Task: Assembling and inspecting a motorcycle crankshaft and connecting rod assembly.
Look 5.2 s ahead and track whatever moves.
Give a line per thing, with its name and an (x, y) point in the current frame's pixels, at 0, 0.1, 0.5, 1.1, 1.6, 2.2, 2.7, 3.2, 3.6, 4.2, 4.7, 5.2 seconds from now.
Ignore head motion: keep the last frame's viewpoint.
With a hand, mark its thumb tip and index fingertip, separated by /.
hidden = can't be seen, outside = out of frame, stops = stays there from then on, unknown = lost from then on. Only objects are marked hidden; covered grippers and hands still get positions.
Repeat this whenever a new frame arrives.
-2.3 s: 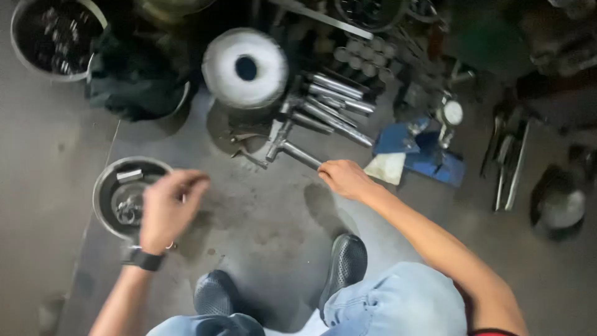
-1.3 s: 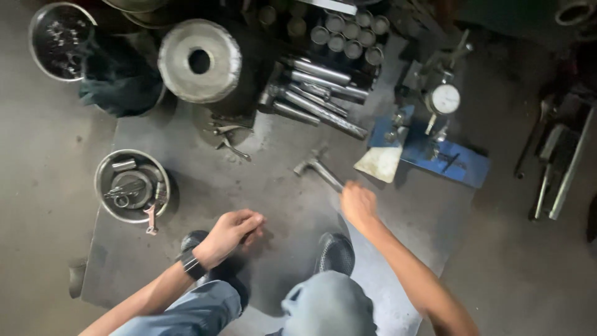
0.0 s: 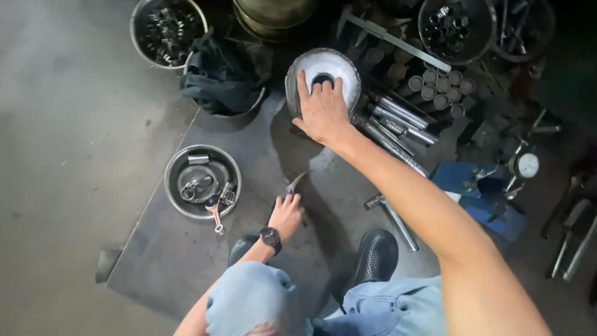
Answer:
cylindrical steel stand with centre hole: (323, 86) (323, 86) (303, 124) (291, 146) (295, 131) (295, 140) stops
curved-handle snap ring pliers: (291, 188) (291, 191) (287, 210) stops
crankshaft half (flywheel with shaft): (198, 184) (198, 184) (198, 184) (198, 184) (198, 184) (198, 184) (198, 184) (198, 184) (198, 184) (198, 184) (195, 195) (176, 204)
small steel ring bushing: (188, 193) (188, 193) (188, 193) (188, 193) (188, 193) (188, 193) (188, 193) (192, 201) (218, 185) (231, 181) stops
left hand: (297, 216)/(298, 208) (297, 221)/(301, 208) (281, 180)/(279, 172) (291, 184)/(259, 152) (295, 167)/(262, 138) (298, 178)/(263, 145) (220, 224)/(221, 208) (195, 207)/(180, 196) (214, 194)/(209, 182) (170, 196)/(164, 185) (189, 206)/(182, 195) (157, 218)/(152, 207)
right hand: (295, 123)/(302, 69) (295, 120)/(301, 69) (294, 164)/(280, 118) (298, 183)/(272, 149) (300, 169)/(275, 133) (298, 173)/(277, 143) (252, 210)/(235, 192) (273, 232)/(259, 214) (272, 232)/(258, 213) (271, 240)/(258, 220) (267, 234)/(256, 211) (254, 229)/(245, 208)

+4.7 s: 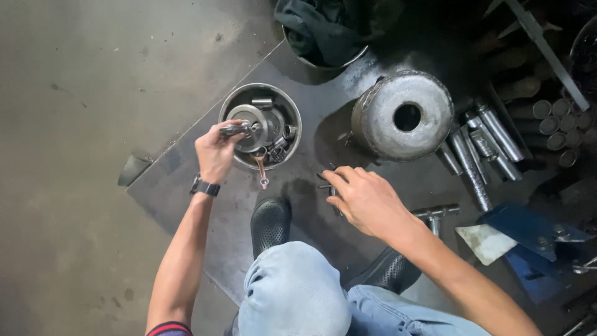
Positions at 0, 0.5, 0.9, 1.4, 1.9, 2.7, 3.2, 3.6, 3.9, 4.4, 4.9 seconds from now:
cylindrical steel stand with centre hole: (404, 117) (404, 117) (404, 117) (404, 117) (404, 117) (404, 117) (404, 117) (396, 108) (390, 112) (415, 118) (415, 118)
crankshaft half (flywheel with shaft): (245, 128) (229, 131) (387, 151) (498, 117) (440, 104) (408, 119) (402, 116) (403, 116) (399, 119) (399, 117) (423, 123)
left hand: (241, 138)/(239, 124) (215, 140)/(211, 126) (364, 161)/(373, 136) (424, 131)/(438, 99) (355, 116)/(358, 97) (393, 157)/(415, 85) (388, 138)/(390, 72) (348, 100)/(358, 98) (342, 108)/(348, 103) (419, 121)/(436, 77) (443, 138)/(465, 120)
right hand: (330, 203)/(327, 175) (323, 194)/(321, 168) (431, 158)/(369, 139) (554, 131)/(498, 90) (415, 134)/(467, 71) (395, 160)/(444, 92) (399, 157)/(452, 89) (388, 151)/(438, 90) (388, 156)/(431, 95) (390, 154)/(442, 94) (535, 171)/(536, 173)

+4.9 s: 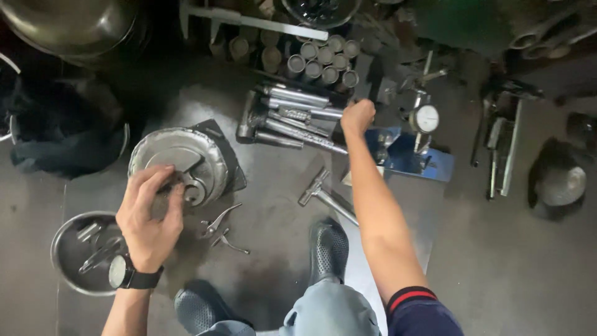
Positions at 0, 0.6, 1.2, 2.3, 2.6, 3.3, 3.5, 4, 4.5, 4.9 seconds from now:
thin steel pin punch: hidden (305, 156) (125, 220) (133, 173) (149, 168) (149, 169) (150, 169) (149, 169) (160, 176) (177, 180)
short ribbed steel bar: (295, 113) (295, 113) (286, 107) (226, 183) (223, 185) (221, 186) (219, 187) (218, 190) (211, 180) (145, 188)
left hand: (180, 189)/(171, 170) (224, 189)/(222, 170) (124, 228)/(130, 214) (144, 177)/(132, 164) (156, 174)/(147, 169) (159, 175)/(151, 169) (159, 175)/(150, 169) (158, 176)/(150, 170) (166, 185)/(154, 178) (175, 196)/(168, 180)
right hand: (355, 101)/(358, 100) (306, 155)/(306, 151) (301, 126)/(299, 111) (218, 197)/(206, 162) (217, 199)/(203, 164) (215, 198)/(202, 162) (214, 198)/(201, 162) (215, 200)/(202, 163) (206, 186)/(197, 162) (138, 193)/(135, 169)

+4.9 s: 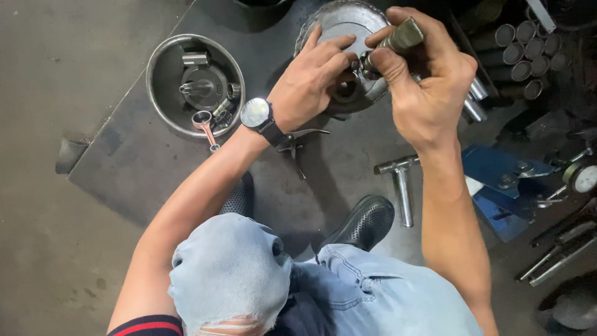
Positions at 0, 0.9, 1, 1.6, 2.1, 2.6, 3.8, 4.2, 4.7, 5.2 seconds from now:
crankshaft half (flywheel with shaft): (348, 61) (348, 61) (348, 61) (348, 61) (348, 61) (348, 61) (350, 74) (358, 74) (358, 73) (354, 77)
short ribbed steel bar: (394, 47) (387, 51) (387, 51) (410, 69) (366, 139) stops
left hand: (336, 80)/(352, 59) (340, 74)/(348, 52) (341, 74)/(349, 53) (341, 75)/(350, 58) (359, 85)/(351, 67) (467, 122)/(505, 97) (334, 120)/(334, 31) (341, 121)/(337, 11) (341, 119)/(345, 25) (342, 119)/(337, 28)
right hand: (373, 48)/(393, 19) (371, 53)/(388, 20) (372, 55)/(389, 21) (382, 63)/(404, 34) (385, 106)/(394, 103) (504, 112)/(502, 105) (345, 122)/(368, 35) (347, 114)/(384, 33) stops

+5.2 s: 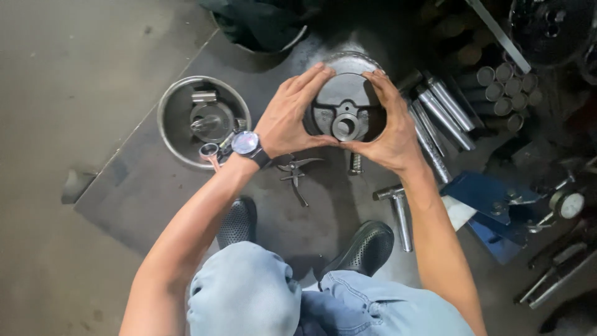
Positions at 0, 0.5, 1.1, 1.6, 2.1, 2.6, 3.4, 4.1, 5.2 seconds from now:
crankshaft half (flywheel with shaft): (346, 108) (355, 110) (355, 110) (355, 110) (355, 110) (355, 110) (354, 112) (352, 113) (356, 120)
polished cylindrical crank pin: (203, 97) (203, 97) (219, 98) (206, 96) (345, 165) (358, 168) (357, 196) (360, 194) (378, 159)
left hand: (336, 145)/(330, 68) (200, 88)/(181, 62) (214, 90)/(196, 93) (219, 99)/(191, 100) (341, 185)/(335, 159) (349, 184)/(354, 154) (352, 147)/(361, 70) (347, 147)/(358, 68) (348, 160)/(349, 99)
right hand: (339, 144)/(370, 75) (350, 136)/(374, 110) (303, 209)/(300, 187) (305, 200)/(302, 179) (345, 185)/(359, 162) (363, 182)/(389, 159) (347, 203)/(355, 175) (349, 203)/(357, 175) (369, 156)/(387, 130)

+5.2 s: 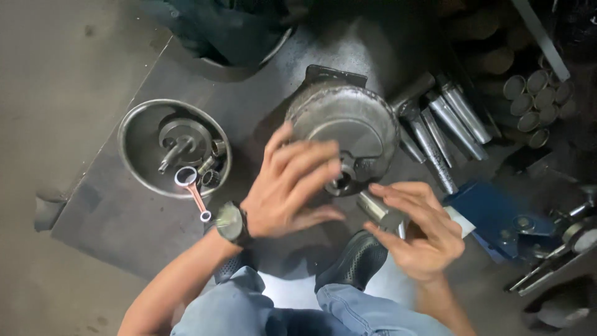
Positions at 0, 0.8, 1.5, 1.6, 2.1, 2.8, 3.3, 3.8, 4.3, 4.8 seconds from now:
polished cylindrical crank pin: (373, 206) (351, 188) (350, 181) (350, 181) (352, 180) (352, 183) (352, 185) (350, 185) (346, 188) (355, 197)
left hand: (336, 217)/(335, 161) (329, 202)/(342, 181) (333, 195)/(338, 175) (334, 194)/(339, 174) (337, 192)/(339, 172) (337, 196)/(341, 178) (341, 197)/(341, 179) (340, 197)/(339, 177) (329, 202)/(344, 171) (350, 205)/(359, 191)
right hand: (362, 221)/(386, 192) (348, 213)/(366, 191) (348, 208)/(367, 181) (347, 207)/(367, 180) (345, 205)/(369, 178) (347, 198)/(373, 182) (352, 204)/(373, 185) (349, 202)/(370, 184) (344, 203)/(366, 181) (437, 187)/(456, 178)

